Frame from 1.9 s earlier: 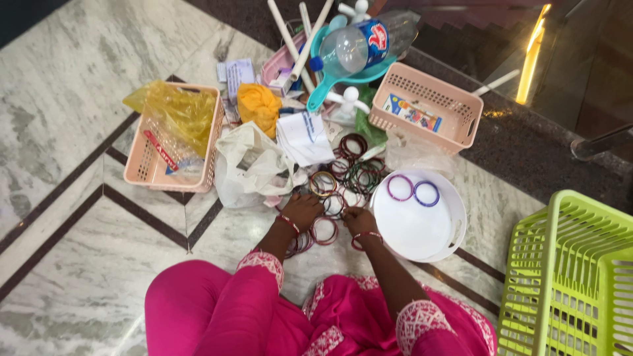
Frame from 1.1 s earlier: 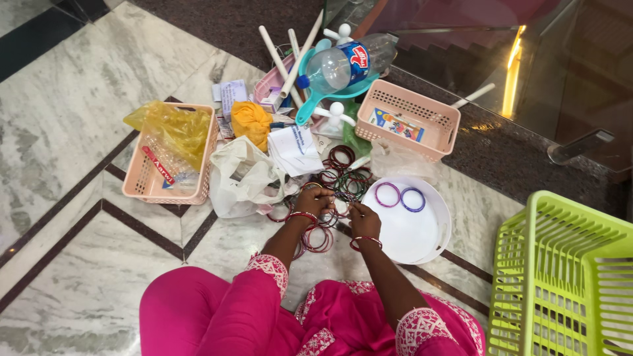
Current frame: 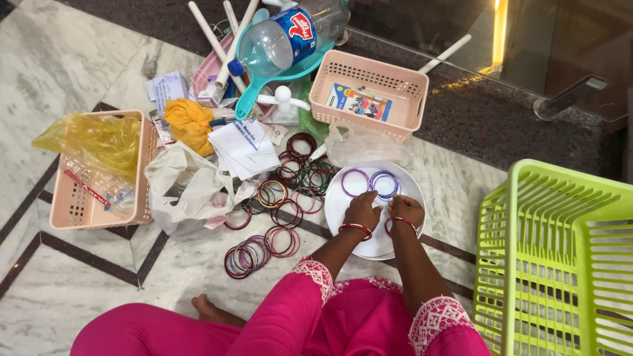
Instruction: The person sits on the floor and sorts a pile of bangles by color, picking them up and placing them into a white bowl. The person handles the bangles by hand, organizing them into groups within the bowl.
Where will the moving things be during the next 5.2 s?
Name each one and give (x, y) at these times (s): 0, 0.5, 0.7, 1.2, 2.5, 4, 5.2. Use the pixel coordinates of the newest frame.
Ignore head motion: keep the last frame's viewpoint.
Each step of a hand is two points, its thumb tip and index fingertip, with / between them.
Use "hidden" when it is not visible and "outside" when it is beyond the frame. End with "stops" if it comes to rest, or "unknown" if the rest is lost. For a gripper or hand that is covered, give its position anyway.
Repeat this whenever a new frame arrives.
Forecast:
thin purple bangle: (256, 251) (256, 251) (256, 251) (256, 251) (258, 249) (342, 194) (354, 184)
left hand: (381, 209)/(376, 191) (383, 208)/(377, 187) (384, 208)/(378, 187) (384, 210)/(379, 189) (252, 231)/(254, 230) (332, 188)/(334, 180) (348, 201)/(346, 188)
right hand: (396, 194)/(397, 197) (394, 189)/(394, 191) (396, 189)/(395, 191) (398, 194)/(397, 194) (280, 224)/(281, 224) (355, 196)/(356, 197) (370, 189)/(371, 188)

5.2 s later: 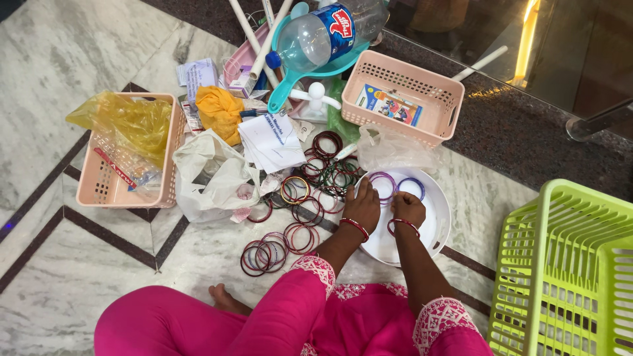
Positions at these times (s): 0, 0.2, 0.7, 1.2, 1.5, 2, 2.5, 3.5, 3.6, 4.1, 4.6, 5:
thin purple bangle: hidden hidden hidden hidden hidden hidden hidden (350, 194) (365, 194) (382, 189) stops
left hand: (374, 204)/(372, 190) (374, 206)/(373, 190) (373, 210)/(373, 193) (377, 215)/(374, 192) (317, 194)/(317, 181) (276, 222)/(280, 218) (273, 220)/(275, 215) (338, 196)/(337, 185) (354, 199)/(354, 185) (376, 205)/(382, 187) (370, 196)/(377, 182) (381, 197)/(377, 193)
right hand: (396, 194)/(397, 193) (397, 192)/(397, 192) (394, 192)/(395, 191) (398, 192)/(397, 190) (387, 187)/(389, 183) (309, 217)/(308, 216) (309, 221)/(309, 221) (361, 200)/(363, 193) (376, 200)/(378, 195) (398, 197)/(401, 195) (393, 195)/(394, 191) (388, 194)/(391, 196)

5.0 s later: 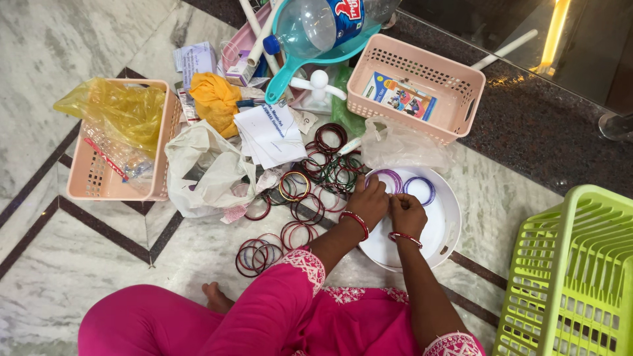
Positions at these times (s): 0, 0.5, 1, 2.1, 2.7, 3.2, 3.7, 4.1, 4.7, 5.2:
thin light pink bangle: (332, 199) (332, 199) (332, 199) hidden hidden hidden hidden hidden (308, 204) (333, 195)
left hand: (383, 199)/(380, 194) (385, 199)/(382, 195) (383, 199)/(381, 197) (372, 215)/(382, 179) (255, 247)/(239, 190) (325, 224)/(307, 177) (303, 215)/(291, 201) (303, 210)/(296, 202) (303, 199)/(304, 201) (324, 193)/(325, 190)
right hand: (392, 195)/(395, 197) (398, 196)/(397, 197) (401, 194)/(401, 195) (387, 205)/(400, 182) (345, 241)/(356, 213) (331, 241)/(337, 211) (336, 207)/(337, 200) (319, 209)/(331, 199) (329, 194)/(332, 189) (349, 187)/(351, 182)

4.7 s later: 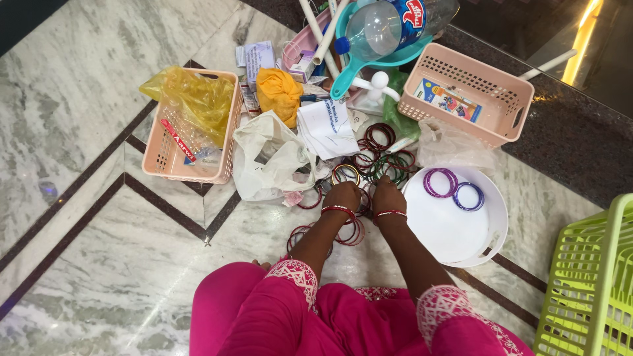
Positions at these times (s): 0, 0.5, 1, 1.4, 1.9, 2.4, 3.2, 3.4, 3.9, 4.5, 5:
thin light pink bangle: (364, 196) (394, 187) (418, 182) (427, 184) (423, 205) (417, 200) stops
left hand: (359, 191)/(358, 194) (382, 185)/(382, 183) (409, 187)/(409, 181) (410, 193)/(413, 176) (425, 239)/(416, 214) (427, 232)/(412, 214) (426, 219)/(428, 201) (427, 218)/(431, 200) (427, 217)/(431, 198) (425, 216)/(432, 197) (441, 222)/(450, 199)
right hand: (383, 188)/(386, 184) (410, 180)/(411, 177) (433, 179)/(433, 174) (439, 189)/(439, 184) (431, 206)/(432, 206) (424, 204)/(426, 207) (445, 197)/(447, 199) (445, 199)/(446, 200) (445, 199)/(445, 199) (453, 195)/(455, 193) (472, 200)/(479, 199)

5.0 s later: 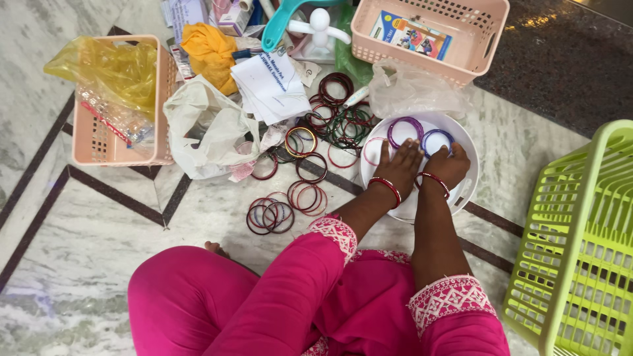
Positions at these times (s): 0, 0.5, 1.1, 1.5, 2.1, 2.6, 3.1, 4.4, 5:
red bangle: (312, 167) (312, 167) (312, 167) (312, 167) (329, 156) (374, 133) (392, 140) (393, 123) (390, 125)
left hand: (411, 176)/(421, 149) (417, 192)/(430, 159) (384, 159)/(386, 124) (316, 157)/(318, 157) (331, 144)/(328, 148) (361, 132)/(356, 137) (378, 144)/(372, 139) (381, 119)/(389, 107) (381, 121)/(388, 112)
right hand: (446, 147)/(454, 145) (450, 149)/(450, 148) (447, 136)/(447, 135) (384, 136)/(383, 135) (384, 138)/(380, 137) (410, 129)/(407, 127) (409, 137)/(408, 131) (404, 121)/(404, 112) (399, 122)/(397, 115)

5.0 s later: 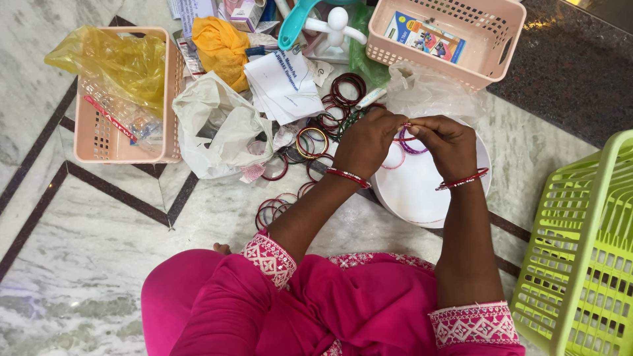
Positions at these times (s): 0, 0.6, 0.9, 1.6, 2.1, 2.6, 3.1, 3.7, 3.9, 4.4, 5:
red bangle: (407, 133) (405, 136) (403, 134) (401, 133) (397, 132) (383, 125) (402, 152) (451, 182) (437, 165) (384, 138) (373, 130)
left hand: (397, 128)/(404, 119) (400, 123)/(404, 120) (400, 122)/(404, 118) (396, 123)/(399, 117) (395, 118)/(395, 114) (382, 103)/(383, 103) (395, 129)/(399, 127) (457, 143)/(462, 137) (444, 139)/(452, 128) (379, 123)/(380, 120) (373, 118)/(372, 112)
right hand: (414, 129)/(412, 122) (423, 123)/(416, 124) (430, 117)/(421, 119) (428, 117)/(418, 120) (420, 118)/(411, 119) (395, 112)/(394, 110) (420, 141)/(421, 137) (486, 176)/(483, 165) (471, 164)/(473, 154) (395, 138)/(396, 124) (377, 127)/(377, 119)

